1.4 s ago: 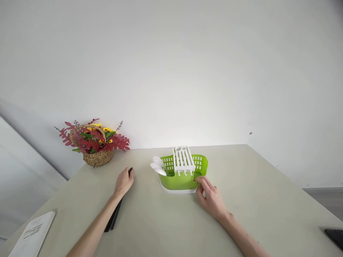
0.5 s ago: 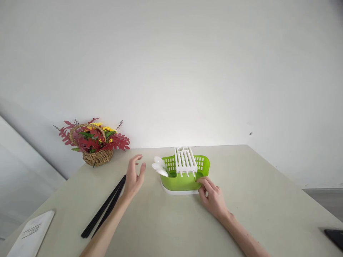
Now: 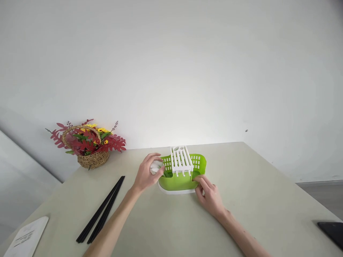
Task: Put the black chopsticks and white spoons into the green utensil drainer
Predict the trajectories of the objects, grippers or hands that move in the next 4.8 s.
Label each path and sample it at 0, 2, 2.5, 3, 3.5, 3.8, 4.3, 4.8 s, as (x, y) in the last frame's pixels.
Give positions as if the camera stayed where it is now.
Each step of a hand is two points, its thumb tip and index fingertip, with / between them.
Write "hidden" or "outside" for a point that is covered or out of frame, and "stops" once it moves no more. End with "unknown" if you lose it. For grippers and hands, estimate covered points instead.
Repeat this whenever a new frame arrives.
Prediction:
green utensil drainer: (181, 173) (181, 173) (181, 173) (181, 173) (181, 173) (181, 174) (172, 167) (140, 159)
bunch of white spoons: (157, 168) hidden (121, 210) (127, 210) (123, 212) stops
right hand: (200, 186)/(193, 183) (199, 187)/(193, 184) (200, 188)/(194, 185) (200, 188)/(195, 185) (200, 188)/(195, 185) (199, 187)/(195, 185) (204, 184)/(201, 171) (203, 184)/(201, 175)

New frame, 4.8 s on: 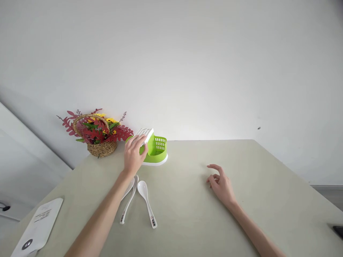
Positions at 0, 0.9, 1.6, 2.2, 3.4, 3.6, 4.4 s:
left hand: (146, 146)/(149, 137) (177, 161)/(177, 155) (210, 198)/(209, 200) (209, 197)/(208, 200) (208, 196)/(208, 198) (208, 196)/(209, 197) (202, 211)/(207, 210)
right hand: (211, 177)/(209, 168) (210, 177)/(207, 174) (207, 177)/(204, 177) stops

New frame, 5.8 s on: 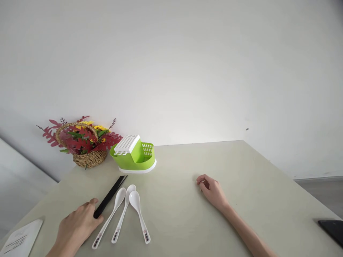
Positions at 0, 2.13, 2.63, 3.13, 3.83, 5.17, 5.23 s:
bunch of black chopsticks: (103, 206) hidden (172, 215) (175, 221) stops

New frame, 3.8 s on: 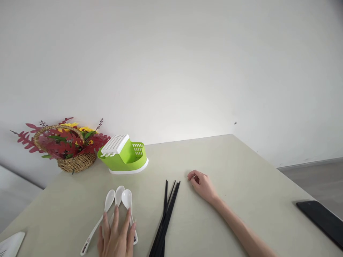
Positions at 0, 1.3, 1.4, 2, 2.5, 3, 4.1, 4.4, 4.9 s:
green utensil drainer: (124, 156) (124, 156) (124, 156) (124, 156) (124, 156) (124, 156) (124, 156) (129, 156) (173, 155)
bunch of white spoons: (115, 213) (115, 212) (115, 212) (177, 205) (191, 206) (196, 207) (196, 216) stops
left hand: (129, 226)/(129, 210) (120, 219)/(113, 230) (121, 218)/(114, 230) (177, 210)/(174, 219) (189, 210)/(188, 217) (191, 214)/(193, 218) (122, 148)/(117, 141) (130, 147)/(124, 141) (181, 150)/(176, 141)
right hand: (193, 180)/(189, 180) (193, 180)/(189, 180) (193, 180)/(189, 180) (198, 170)/(196, 171) (199, 169)/(198, 169) (198, 170)/(197, 170) (204, 166)/(205, 167) (204, 166)/(205, 167) (205, 168)/(207, 169)

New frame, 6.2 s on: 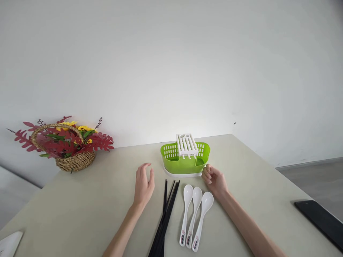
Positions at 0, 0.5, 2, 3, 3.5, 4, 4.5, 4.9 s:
left hand: (152, 170)/(152, 165) (160, 173)/(160, 167) (167, 200)/(160, 211) (166, 208)/(160, 215) (161, 211)/(157, 218) (162, 211)/(158, 216) (168, 210)/(165, 211) (171, 217)/(168, 215)
right hand: (206, 172)/(211, 173) (213, 170)/(217, 170) (215, 170)/(220, 170) (213, 171)/(216, 168) (212, 173)/(215, 168) (211, 173)/(214, 168) (212, 175)/(214, 169) (211, 176)/(213, 171)

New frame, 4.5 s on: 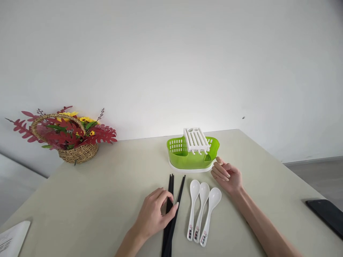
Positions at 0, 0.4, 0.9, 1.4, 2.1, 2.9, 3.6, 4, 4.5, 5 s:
pair of black chopsticks: (175, 214) (176, 214) (176, 210) (171, 201) (165, 188) stops
left hand: (174, 204)/(171, 205) (177, 211)/(174, 209) (176, 211)/(174, 212) (175, 198)/(172, 204) (159, 183)/(163, 193) (168, 186)/(170, 198) (170, 187)/(169, 194) (169, 187)/(168, 196) stops
right hand: (221, 170)/(223, 164) (220, 172)/(222, 166) (219, 173)/(220, 166) (219, 173)/(219, 166) (211, 173)/(209, 173) (197, 197)/(193, 189) (196, 199)/(193, 189) (196, 198)/(191, 187) (196, 194)/(192, 187) (196, 195)/(192, 188)

